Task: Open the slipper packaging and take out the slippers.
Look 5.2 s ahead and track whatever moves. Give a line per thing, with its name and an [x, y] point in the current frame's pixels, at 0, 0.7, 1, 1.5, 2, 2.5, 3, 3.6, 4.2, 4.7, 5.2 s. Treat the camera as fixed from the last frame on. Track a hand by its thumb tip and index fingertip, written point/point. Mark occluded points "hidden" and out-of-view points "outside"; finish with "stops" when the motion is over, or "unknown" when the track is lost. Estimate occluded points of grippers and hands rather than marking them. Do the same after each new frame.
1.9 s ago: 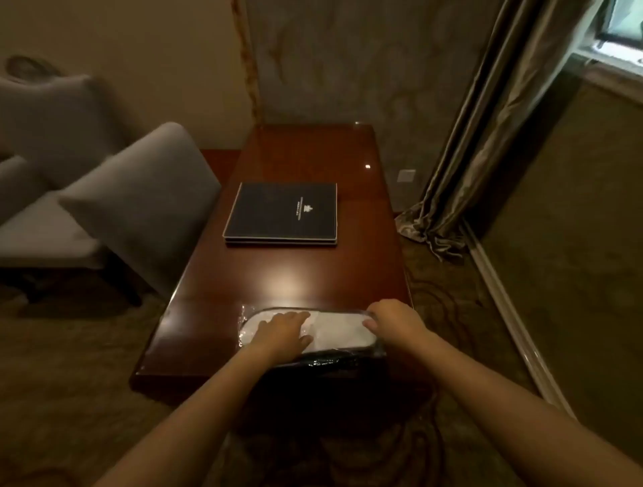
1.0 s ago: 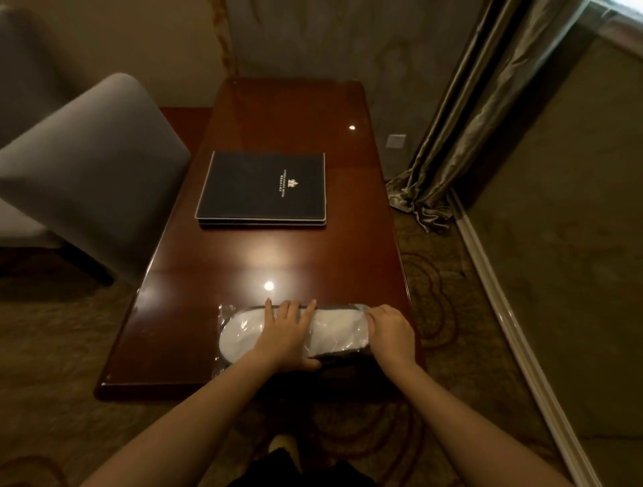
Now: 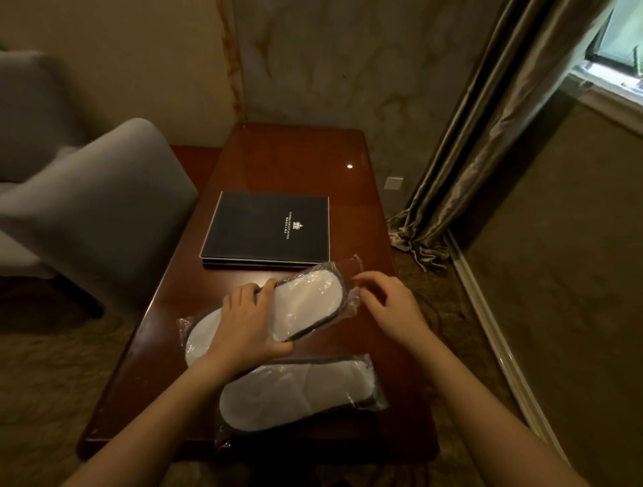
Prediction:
white slipper with dark trim: [269, 316] [269, 318] [286, 306] [309, 275] [347, 207] [316, 251] [314, 273] stops
stacked pair of white slippers: [297, 394] [297, 394] [297, 394] [297, 394] [297, 394] [297, 394] [297, 394] [300, 371] [284, 331] [266, 320] [265, 325]
clear plastic wrapper: [269, 316] [265, 317] [274, 310] [268, 298] [265, 289] [285, 296] [254, 308] stops
clear plastic wrapper: [299, 396] [299, 396] [299, 396] [299, 396] [299, 396] [299, 396] [299, 396] [297, 372] [287, 330] [271, 320] [265, 325]
left hand: [298, 343]/[274, 280] [290, 348]/[274, 276] [283, 342]/[274, 269] [280, 322]/[266, 259] [271, 303]/[255, 258] [300, 303]/[286, 267] [338, 420]/[331, 347] [343, 386]/[329, 322] [319, 350]/[296, 285] [304, 331]/[277, 267] [302, 343]/[279, 274]
right hand: [362, 288]/[354, 275] [324, 280]/[322, 284] [341, 274]/[338, 274] [341, 255]/[339, 250] [395, 208]/[398, 199] [350, 277]/[354, 272] [344, 302]/[356, 295] [352, 336]/[361, 318] [370, 269]/[360, 279] [367, 286]/[364, 284] [330, 281]/[340, 279]

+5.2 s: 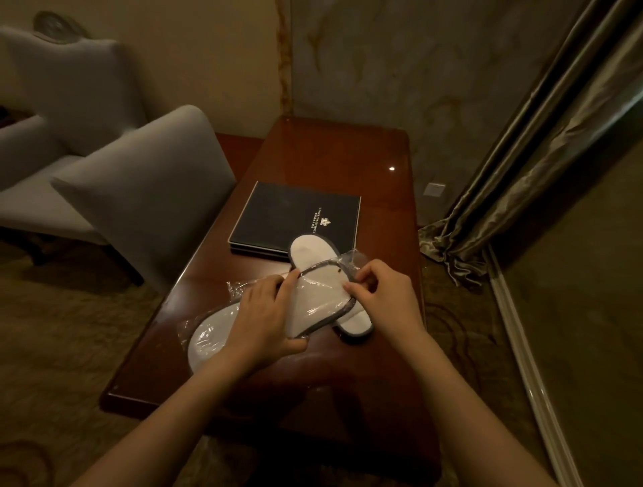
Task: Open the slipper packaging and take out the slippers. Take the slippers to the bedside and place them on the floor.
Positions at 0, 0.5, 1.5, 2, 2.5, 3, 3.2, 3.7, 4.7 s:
white slipper with dark trim: [327, 276] [327, 276] [327, 276] [327, 276] [327, 276] [327, 276] [339, 254] [343, 245] outside
stacked pair of white slippers: [273, 315] [281, 318] [310, 315] [359, 296] [400, 262] [375, 268] [371, 273] [371, 250] outside
clear plastic wrapper: [273, 315] [283, 319] [279, 318] [265, 308] [273, 333] [269, 341] stops
left hand: [309, 339]/[295, 267] [309, 352]/[303, 278] [305, 356]/[303, 277] [293, 339]/[291, 268] [307, 362]/[301, 313] [315, 302]/[305, 309] [326, 286]/[321, 293] [320, 271]/[316, 268] outside
right hand: [344, 282]/[354, 280] [369, 275]/[363, 277] [349, 292]/[346, 282] [379, 288]/[376, 280] [425, 269]/[429, 260] [391, 283]/[396, 281] [386, 285]/[392, 285] [387, 265]/[386, 258] outside

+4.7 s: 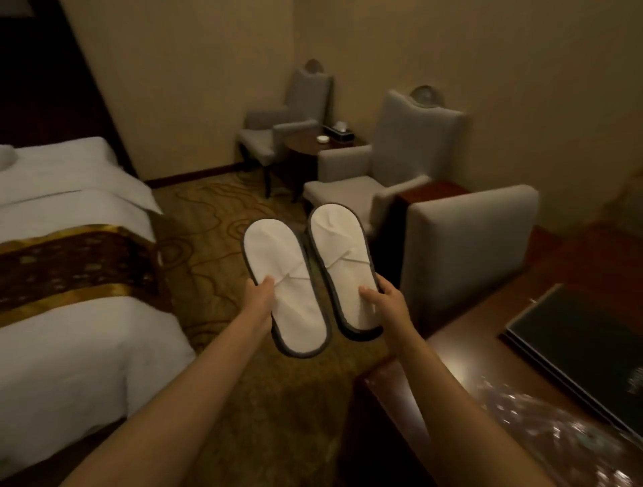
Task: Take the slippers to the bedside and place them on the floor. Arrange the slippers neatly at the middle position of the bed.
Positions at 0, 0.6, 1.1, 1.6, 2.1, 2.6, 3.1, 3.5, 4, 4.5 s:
white slipper with dark trim: [285, 286] [162, 248] [151, 203] [151, 180] [168, 203] [210, 268] [214, 304] [208, 288] [174, 230] [122, 221]
stacked pair of white slippers: [346, 269] [227, 242] [193, 207] [174, 189] [169, 212] [210, 284] [201, 315] [198, 302] stops
left hand: [269, 275]/[253, 277] [165, 264]/[161, 272] [149, 233]/[145, 240] [145, 212]/[141, 221] [161, 235]/[158, 246] [210, 299]/[209, 309] [214, 331]/[212, 341] [205, 316]/[198, 323] [170, 266]/[160, 269] [109, 258]/[80, 264]
right hand: [359, 287]/[367, 273] [237, 245]/[243, 241] [202, 208]/[205, 207] [184, 186]/[183, 188] [180, 207]/[174, 210] [216, 276]/[213, 279] [208, 307]/[204, 306] [192, 298]/[178, 299] [163, 259]/[159, 265] [92, 242]/[84, 252]

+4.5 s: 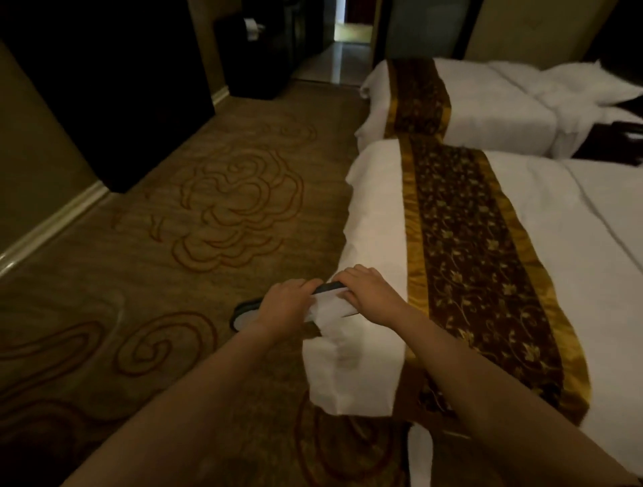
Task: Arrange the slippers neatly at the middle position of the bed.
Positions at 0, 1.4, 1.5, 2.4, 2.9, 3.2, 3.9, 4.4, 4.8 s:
white slipper with dark trim: [301, 305] [273, 102] [279, 98] [329, 65] [377, 68] [400, 69] [436, 94] [431, 135] [426, 167]
white slipper with dark trim: hidden hidden hidden hidden hidden hidden hidden [441, 126] [433, 150]
left hand: [317, 302]/[320, 276] [272, 83]/[275, 79] [279, 80]/[282, 77] [330, 50]/[336, 50] [379, 54]/[383, 57] [403, 56]/[408, 58] [444, 86]/[447, 90] [436, 130]/[436, 133] [428, 161]/[429, 165]
right hand: [340, 287]/[332, 280] [282, 77]/[282, 77] [288, 75]/[288, 75] [337, 48]/[338, 49] [385, 55]/[386, 56] [409, 55]/[411, 56] [448, 86]/[450, 87] [437, 127]/[448, 125] [418, 164]/[423, 172]

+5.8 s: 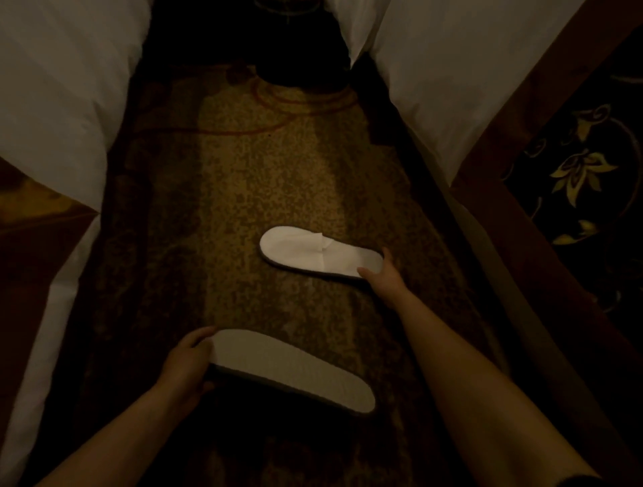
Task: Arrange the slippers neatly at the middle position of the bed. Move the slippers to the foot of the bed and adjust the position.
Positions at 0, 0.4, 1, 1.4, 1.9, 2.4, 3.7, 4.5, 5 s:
white slipper with dark trim: [286, 369] [312, 336] [329, 330] [329, 334] [327, 335] [327, 335] [334, 336] [344, 341] [344, 341]
left hand: [208, 336]/[216, 325] [239, 319]/[243, 312] [263, 329]/[251, 318] [266, 333]/[252, 313] [283, 271]/[286, 230] [288, 270]/[277, 238] [293, 330]/[269, 314] unknown
right hand: [359, 268]/[384, 246] [392, 344]/[376, 331] [392, 335]/[401, 333] [390, 342]/[411, 332] [393, 337]/[401, 334] [365, 260]/[369, 240] [395, 310]/[407, 295] unknown

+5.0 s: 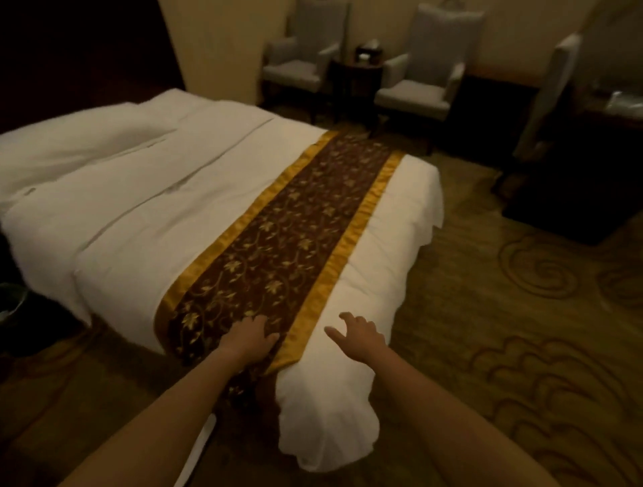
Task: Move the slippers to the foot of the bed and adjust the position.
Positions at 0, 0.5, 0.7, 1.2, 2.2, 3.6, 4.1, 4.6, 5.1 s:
left hand: [276, 332]/[263, 318] [446, 261]/[427, 249] [474, 246]/[456, 237] [517, 188]/[503, 185] [505, 130]/[493, 134] [421, 105]/[413, 112] [402, 107]/[400, 115] [395, 133]/[397, 140] [384, 182]/[384, 187]
right hand: [326, 327]/[342, 315] [483, 263]/[492, 260] [505, 250]/[513, 250] [552, 190]/[561, 198] [538, 117]/[539, 121] [419, 92]/[414, 95] [388, 93]/[382, 97] [379, 130]/[373, 134] [375, 182]/[372, 185]

